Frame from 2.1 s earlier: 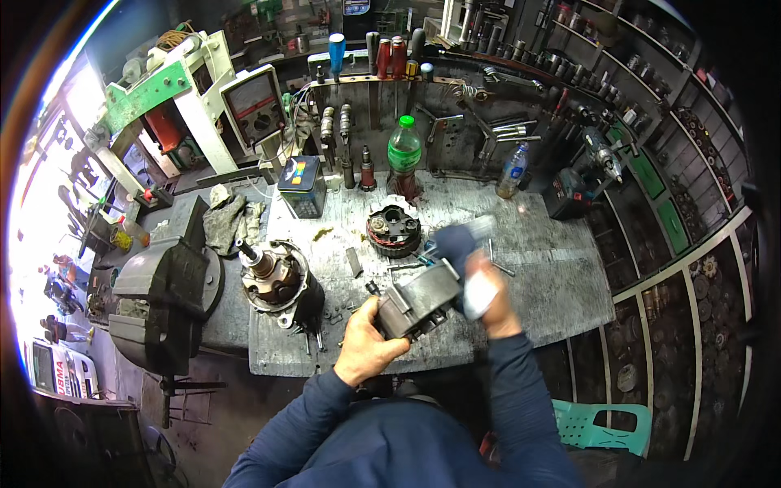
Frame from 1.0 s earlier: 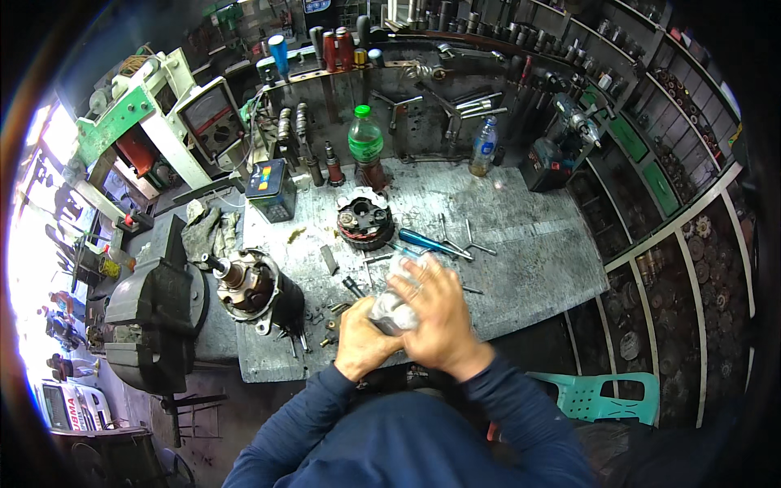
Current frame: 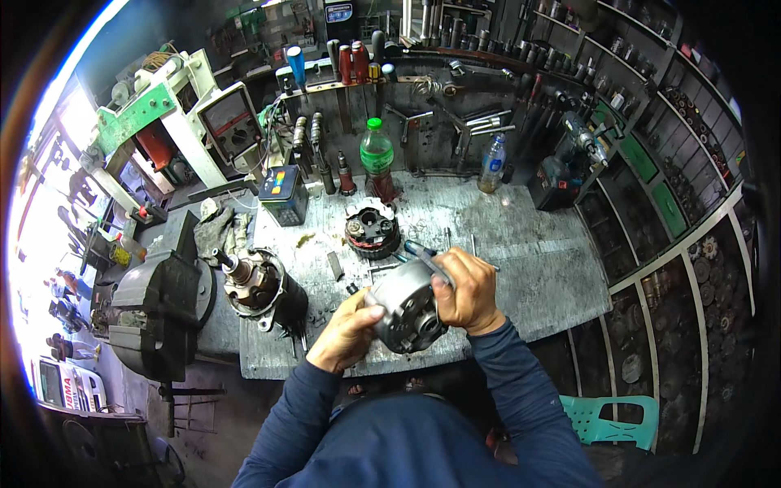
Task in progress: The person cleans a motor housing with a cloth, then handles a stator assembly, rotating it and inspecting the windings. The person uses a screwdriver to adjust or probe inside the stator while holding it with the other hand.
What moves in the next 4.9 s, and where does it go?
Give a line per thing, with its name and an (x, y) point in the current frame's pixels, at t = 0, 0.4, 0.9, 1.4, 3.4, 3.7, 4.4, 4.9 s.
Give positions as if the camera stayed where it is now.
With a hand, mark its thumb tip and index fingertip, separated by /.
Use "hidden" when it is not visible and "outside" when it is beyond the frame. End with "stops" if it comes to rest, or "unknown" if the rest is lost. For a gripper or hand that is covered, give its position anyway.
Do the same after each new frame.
grey metal motor housing: (408, 307) (407, 307) (390, 294) (403, 324) (386, 331) (392, 317) (384, 334) (374, 334)
navy and white cloth: (433, 265) (476, 245) (400, 308) (437, 308) (396, 329) (417, 277) (393, 300) (376, 318)
left hand: (375, 307)/(395, 296) (407, 337)/(392, 317) (404, 324)/(383, 314) (413, 365)/(401, 350) (413, 340)/(395, 314) (387, 313)/(384, 299) (368, 295)/(379, 297) (356, 292)/(371, 292)
right hand: (432, 276)/(439, 268) (485, 234)/(462, 240) (409, 316)/(409, 300) (421, 273)/(409, 278) (421, 276)/(414, 261) (430, 262)/(425, 249) (383, 330)/(395, 309) (376, 302)/(388, 294)

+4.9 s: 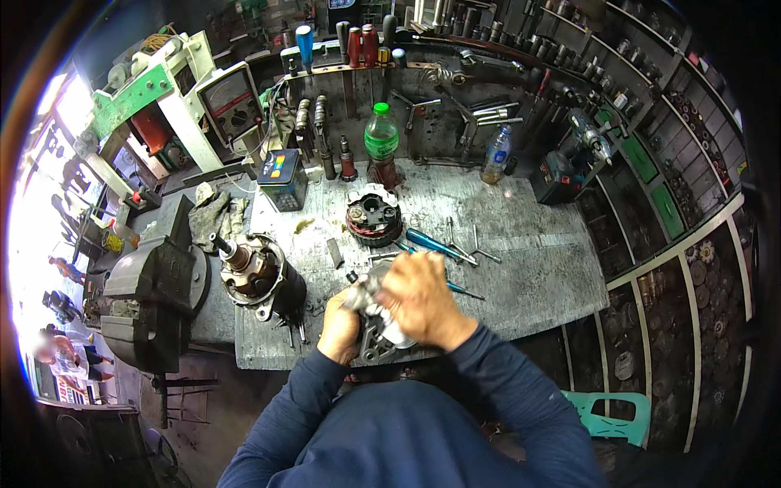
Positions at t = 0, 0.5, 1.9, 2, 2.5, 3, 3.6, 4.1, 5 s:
grey metal motor housing: (376, 323) (379, 310) (379, 266) (370, 267) (391, 279) (413, 255) (380, 283) (369, 279) (382, 277)
navy and white cloth: (381, 307) (413, 319) (377, 317) (409, 335) (462, 282) (418, 289) (390, 298) (395, 286) (407, 306)
left hand: (358, 280)/(373, 280) (343, 277)/(365, 279) (331, 255)/(352, 254) (320, 256)/(346, 246) (337, 265)/(368, 254) (354, 266)/(387, 251) (343, 280)/(380, 267) (330, 278)/(369, 257) (357, 280)/(383, 273)
right hand: (381, 291)/(392, 283) (418, 314)/(408, 296) (382, 316)/(377, 303) (418, 310)/(411, 303) (476, 249)/(459, 244) (412, 284)/(420, 279) (382, 329)/(375, 293) (410, 314)/(407, 283) (389, 329)/(398, 319)

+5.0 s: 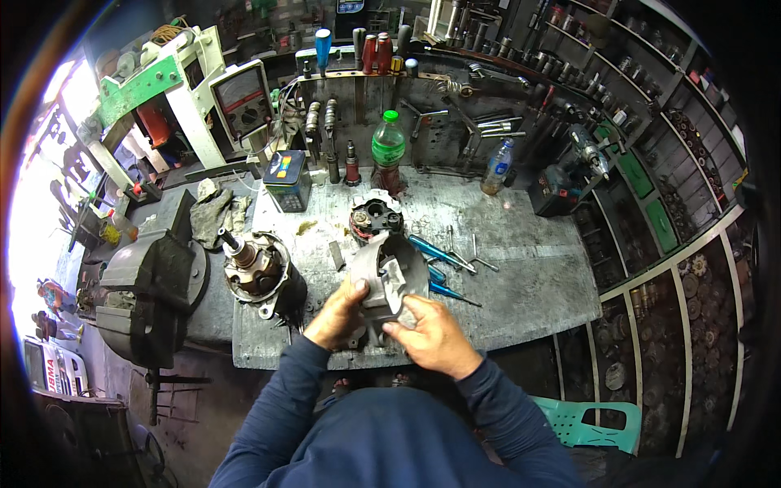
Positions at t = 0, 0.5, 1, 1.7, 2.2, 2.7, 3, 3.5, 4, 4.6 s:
grey metal motor housing: (386, 281) (392, 300) (395, 303) (383, 296) (376, 302) (390, 298) (390, 312) (390, 313) (393, 317) (418, 348)
navy and white cloth: (409, 310) (459, 294) (414, 325) (438, 296) (409, 328) (394, 320) (414, 338) (401, 284) (405, 289) (399, 297)
left hand: (361, 283)/(386, 277) (370, 294)/(390, 282) (365, 281)/(391, 288) (333, 282)/(384, 276) (333, 288)/(378, 282) (352, 302)/(382, 290) (367, 325)/(383, 289) (338, 291)/(388, 284) (361, 298)/(399, 298) (390, 326)/(418, 320)
right hand: (391, 331)/(400, 322) (429, 326)/(421, 308) (423, 345)/(406, 325) (451, 321)/(437, 300) (415, 342)/(399, 320) (386, 320)/(391, 300) (408, 309)/(394, 316) (413, 283)/(421, 275) (403, 314)/(410, 303) (412, 306)/(401, 286)

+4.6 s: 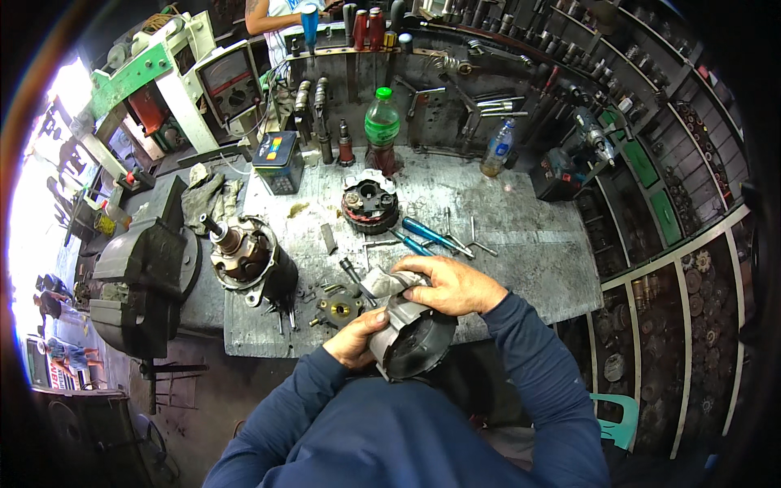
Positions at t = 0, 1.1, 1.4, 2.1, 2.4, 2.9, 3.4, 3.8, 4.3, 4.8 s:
grey metal motor housing: (411, 335) (441, 308) stops
navy and white cloth: (390, 283) (504, 304) (464, 297) (476, 276) (489, 259) (458, 214) (464, 222) (469, 175) (364, 232) (418, 260)
stator assembly with copper windings: (370, 204) (370, 204) (370, 204) (370, 204) (370, 204) (376, 202) (381, 203) (389, 205) (356, 267) (350, 283)
left hand: (381, 313)/(412, 307) (416, 312)/(402, 297) (314, 338)/(306, 321) (352, 256)/(348, 244) (345, 223)/(349, 225) (332, 219)/(340, 229) (338, 205)/(368, 208) (336, 202)/(364, 199) (324, 235)/(346, 241) (314, 240)/(346, 238)
right hand: (404, 292)/(393, 271) (540, 283)/(523, 269) (495, 276)/(469, 260) (506, 265)/(482, 242) (522, 248)/(509, 229) (485, 198)/(467, 188) (491, 208)/(474, 199) (495, 178)/(468, 170) (356, 231)/(374, 232) (402, 235)/(383, 235)

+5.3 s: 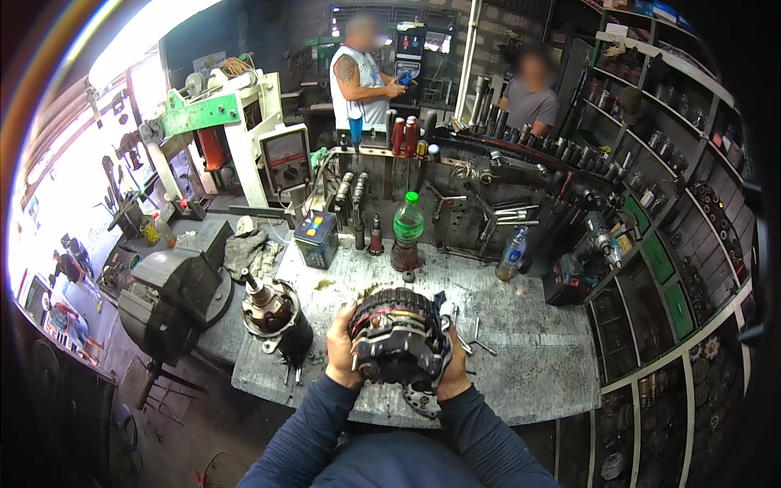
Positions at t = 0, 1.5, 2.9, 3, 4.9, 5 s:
navy and white cloth: (445, 320) (442, 314) (443, 339) (447, 338) (445, 329) (446, 329)
stator assembly with copper windings: (398, 337) (385, 320) (395, 331) (397, 331) (400, 347) (400, 346)
left hand: (352, 307)/(382, 304) (357, 287)/(386, 292) (356, 296)/(382, 302) (359, 298)/(383, 304) (372, 301)/(396, 310) (373, 305)/(394, 312)
right hand: (452, 316)/(418, 307) (424, 279)/(399, 292) (448, 314)/(427, 318) (447, 316)/(429, 328) (447, 312)/(428, 310) (449, 313)/(429, 310)

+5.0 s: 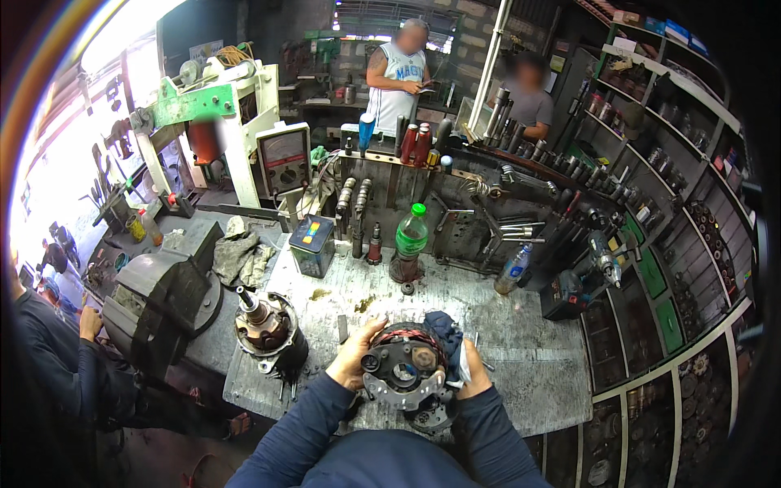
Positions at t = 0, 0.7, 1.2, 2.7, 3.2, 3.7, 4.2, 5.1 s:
navy and white cloth: (449, 344) (431, 316) (439, 371) (444, 325) (447, 393) (454, 362) (448, 362) (433, 363)
stator assembly with copper windings: (405, 365) (403, 355) (392, 349) (407, 350) (409, 355) (418, 360) (418, 366) (430, 374)
left hand: (374, 317)/(395, 325) (369, 319)/(402, 320) (350, 313)/(377, 310) (354, 321)/(403, 316) (371, 324)/(404, 325) (388, 337)/(417, 331) (387, 338)/(412, 339) (428, 353)/(427, 337)
right hand: (451, 327)/(432, 324) (435, 322)/(416, 311) (436, 342)/(413, 335) (458, 323)/(439, 312) (452, 337)/(430, 328) (455, 342)/(435, 332) (458, 345)/(436, 333) (454, 382)/(443, 354)

